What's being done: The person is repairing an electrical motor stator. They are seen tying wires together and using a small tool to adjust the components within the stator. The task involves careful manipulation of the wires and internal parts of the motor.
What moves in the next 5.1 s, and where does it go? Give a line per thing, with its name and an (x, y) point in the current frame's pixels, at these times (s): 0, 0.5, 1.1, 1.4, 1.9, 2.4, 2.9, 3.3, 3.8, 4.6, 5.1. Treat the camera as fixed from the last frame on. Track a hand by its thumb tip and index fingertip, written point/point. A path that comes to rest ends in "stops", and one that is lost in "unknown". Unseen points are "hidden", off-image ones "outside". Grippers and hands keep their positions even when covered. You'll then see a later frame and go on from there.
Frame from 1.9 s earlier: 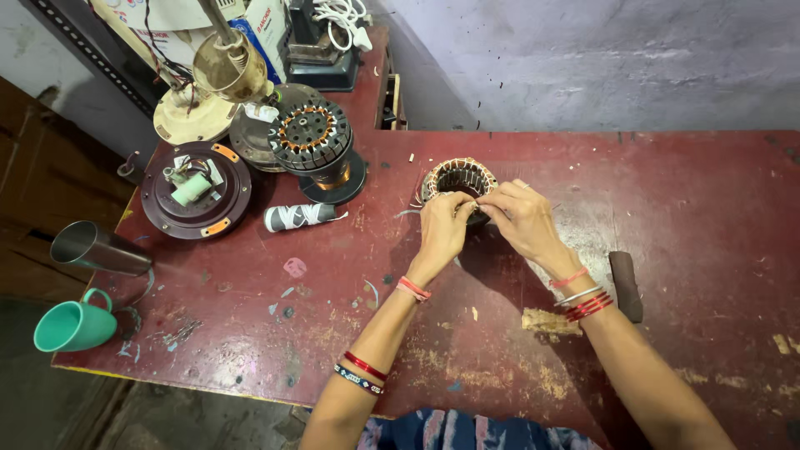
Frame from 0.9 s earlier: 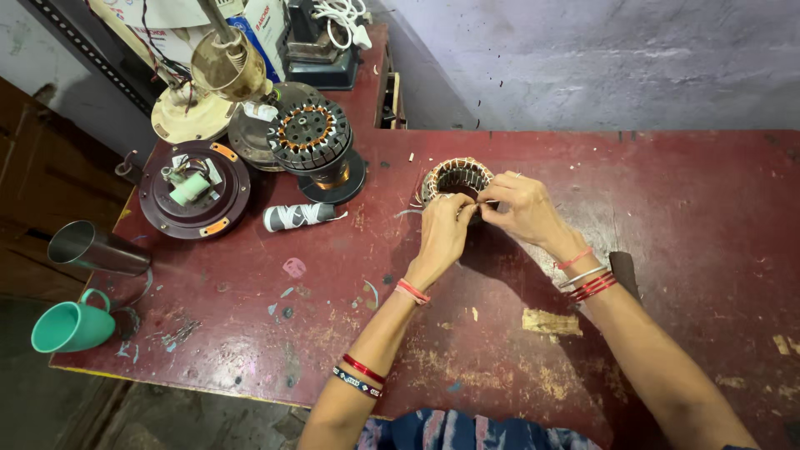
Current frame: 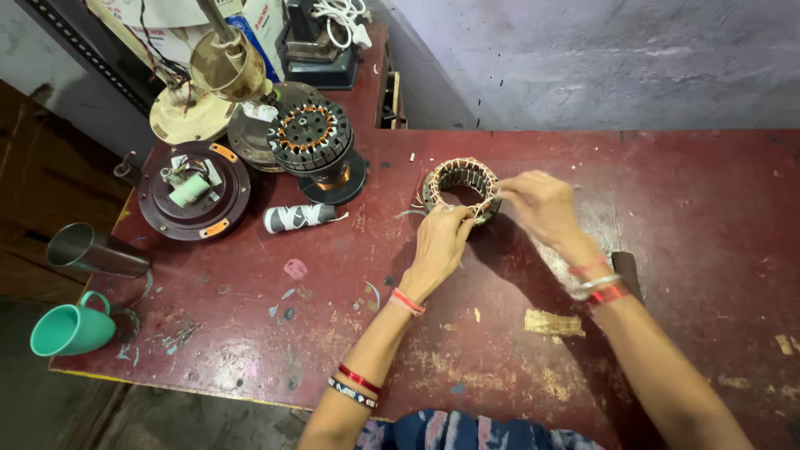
copper-wound ring stator laced with white thread: (460, 191) (459, 193) (464, 193) (461, 189) (469, 191) (469, 211) (472, 205) (478, 201) (474, 201) (477, 200) (483, 201)
folded dark sandpaper strip: (626, 275) (626, 275) (626, 275) (626, 275) (626, 275) (626, 275) (616, 266) (611, 270) (545, 201) (505, 168) (498, 170)
left hand: (472, 221)/(471, 219) (490, 230)/(473, 190) (488, 203)/(481, 199) (494, 225)/(482, 198) (480, 172)/(472, 170) (469, 174)/(469, 178) (459, 180)/(470, 178) (462, 183)/(476, 181) (488, 196)/(443, 163) (496, 205)/(477, 156) (464, 158)/(467, 175)
right hand: (500, 193)/(500, 186) (608, 274)/(645, 258) (559, 245)/(571, 223) (563, 242)/(574, 222) (560, 233)/(571, 211) (557, 170)/(564, 164) (591, 272)/(624, 250) (609, 281)/(624, 258) (553, 192)/(537, 176) (514, 158)/(506, 148) (500, 162)/(505, 148)

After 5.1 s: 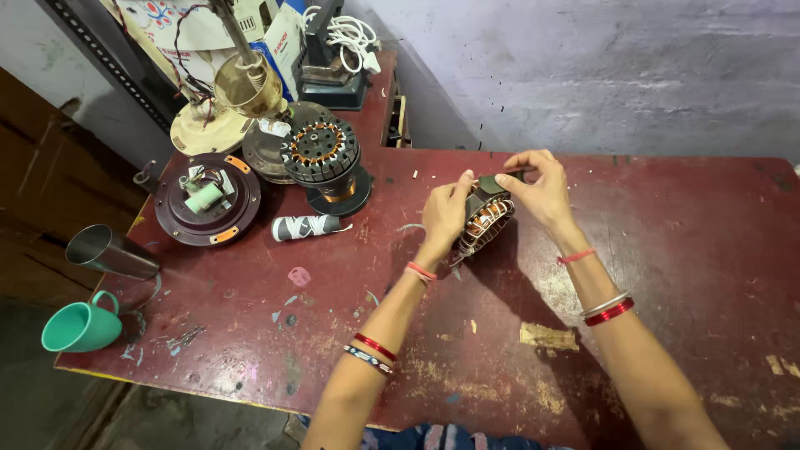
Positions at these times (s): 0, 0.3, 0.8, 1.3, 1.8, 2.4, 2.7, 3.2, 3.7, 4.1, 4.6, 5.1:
copper-wound ring stator laced with white thread: (484, 216) (481, 217) (471, 225) (470, 222) (473, 221) (474, 216) (469, 220) (478, 221) (473, 224) (469, 214) (465, 217) (474, 218)
folded dark sandpaper strip: (496, 183) (492, 184) (476, 200) (472, 198) (475, 204) (477, 208) (487, 194) (500, 191) (479, 207) (515, 200) (532, 251) (477, 238)
left hand: (466, 175)/(468, 191) (460, 175)/(465, 189) (456, 177)/(463, 194) (454, 180)/(464, 193) (454, 180)/(459, 196) (454, 185)/(461, 202) (448, 189)/(453, 211) (449, 197)/(454, 217) (451, 198)/(452, 221) (438, 181)/(449, 190) (439, 181)/(453, 191) (462, 185)/(471, 197)
right hand: (500, 179)/(504, 167) (500, 179)/(496, 172) (485, 199)/(481, 184) (485, 187)/(484, 178) (484, 190)/(486, 181) (490, 192)/(492, 181) (480, 202)/(482, 191) (487, 192)/(487, 183) (490, 205)/(492, 193) (522, 190)/(518, 189) (527, 241)/(524, 233) (473, 252)/(476, 252)

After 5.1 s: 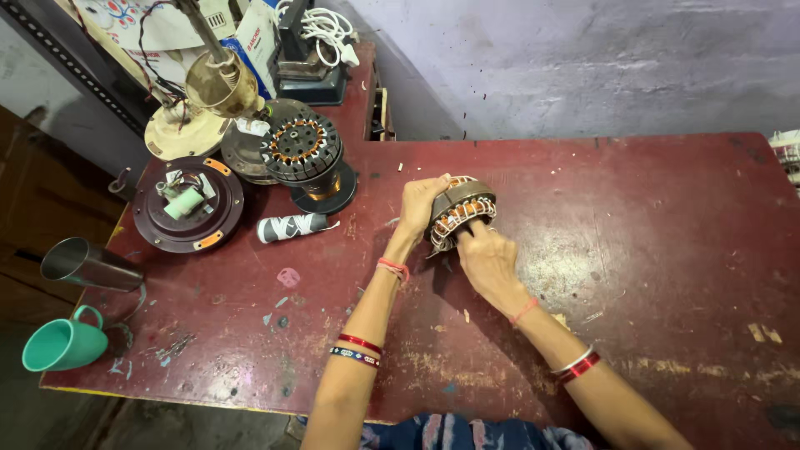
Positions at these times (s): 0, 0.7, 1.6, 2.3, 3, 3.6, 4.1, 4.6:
copper-wound ring stator laced with white thread: (461, 210) (462, 209) (469, 206) (470, 208) (463, 197) (465, 184) (468, 189) (465, 192)
folded dark sandpaper strip: (465, 230) (471, 226) (469, 230) (471, 231) (460, 220) (461, 205) stops
left hand: (446, 176)/(457, 188) (450, 177)/(458, 190) (463, 169)/(467, 187) (467, 170)/(465, 188) (465, 161)/(463, 175) (469, 146)/(467, 158) (478, 152)/(469, 161) (476, 154)/(467, 166)
right hand: (461, 245)/(464, 244) (460, 250)/(456, 247) (476, 244)/(466, 232) (479, 254)/(468, 236) (469, 243)/(461, 228) (465, 228)/(460, 212) (468, 232)/(461, 221) (473, 230)/(467, 222)

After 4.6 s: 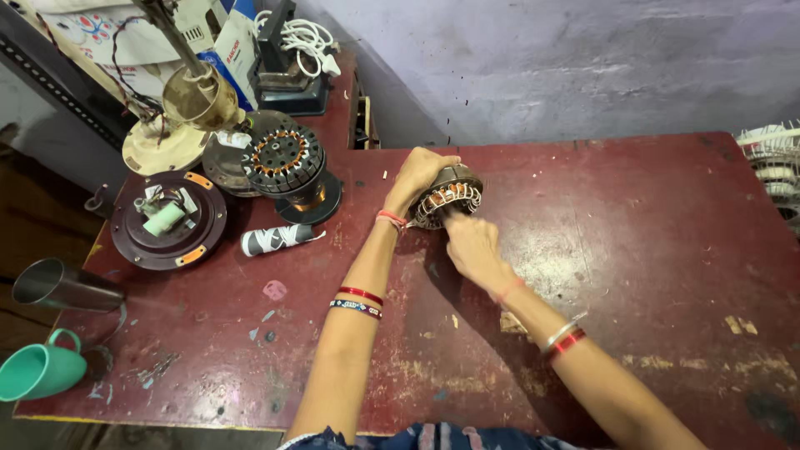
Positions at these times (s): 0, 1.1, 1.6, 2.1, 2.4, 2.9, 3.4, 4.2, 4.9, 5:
copper-wound ring stator laced with white thread: (449, 196) (450, 191) (450, 193) (451, 191) (450, 192) (450, 191) (452, 194) (449, 193) (437, 201) (434, 205)
left hand: (457, 159)/(449, 171) (461, 156)/(448, 172) (459, 156)/(446, 172) (461, 154)/(445, 169) (459, 154)/(448, 169) (460, 155)/(448, 167) (461, 155)/(448, 164) (460, 156)/(447, 170) (411, 171)/(421, 186) (416, 175)/(424, 190)
right hand: (458, 233)/(451, 226) (458, 228)/(449, 219) (457, 231)/(452, 223) (463, 228)/(456, 222) (459, 228)/(450, 219) (457, 227)/(453, 226) (460, 228)/(449, 221) (460, 232)/(450, 224) (444, 234)/(434, 226) (444, 240)/(433, 230)

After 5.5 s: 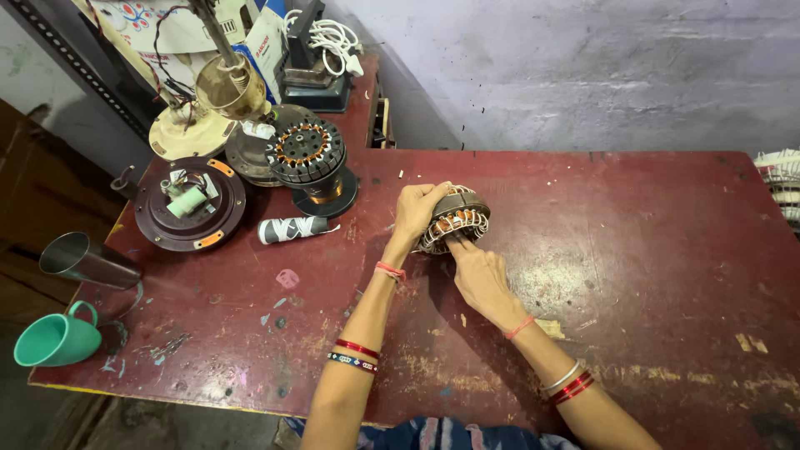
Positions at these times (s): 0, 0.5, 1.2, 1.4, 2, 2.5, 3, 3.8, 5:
left hand: (447, 183)/(443, 206) (447, 183)/(446, 202) (457, 183)/(448, 202) (458, 183)/(453, 198) (463, 181)/(453, 201) (464, 182)/(453, 203) (471, 181)/(458, 201) (435, 187)/(448, 208) (458, 187)/(451, 202)
right hand: (464, 261)/(449, 236) (463, 258)/(450, 244) (465, 256)/(451, 244) (468, 260)/(455, 248) (470, 263)/(455, 242) (469, 258)/(459, 247) (471, 255)/(460, 245) (464, 257)/(460, 253) (457, 256)/(448, 252)

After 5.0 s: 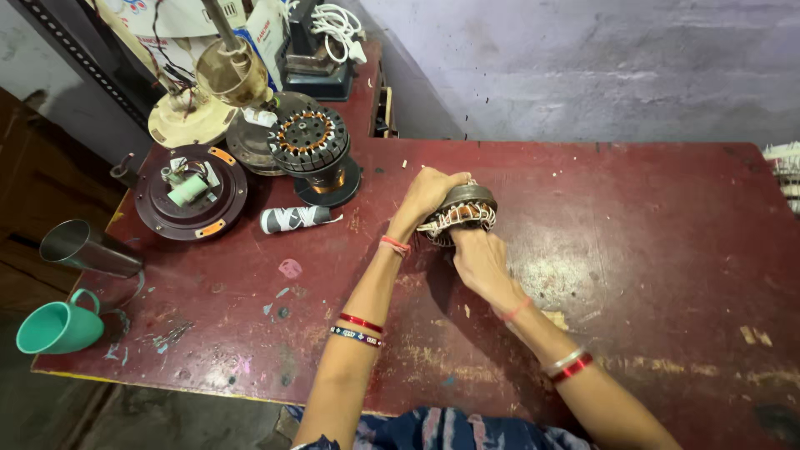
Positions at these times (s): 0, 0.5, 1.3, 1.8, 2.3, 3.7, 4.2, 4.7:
folded dark sandpaper strip: (465, 228) (460, 236) (461, 233) (459, 238) (496, 245) (492, 233) (497, 246) (500, 253)
left hand: (465, 178)/(457, 193) (466, 179)/(457, 193) (466, 178)/(459, 193) (466, 177)/(457, 193) (464, 177)/(458, 194) (468, 243)/(466, 219) (462, 241)/(463, 235) (460, 189)/(451, 162)
right hand: (462, 247)/(453, 243) (465, 256)/(451, 241) (466, 253)/(452, 241) (469, 254)/(455, 243) (503, 251)/(496, 241) (498, 248)/(497, 233) (488, 262)/(487, 233) (489, 250)/(492, 246)

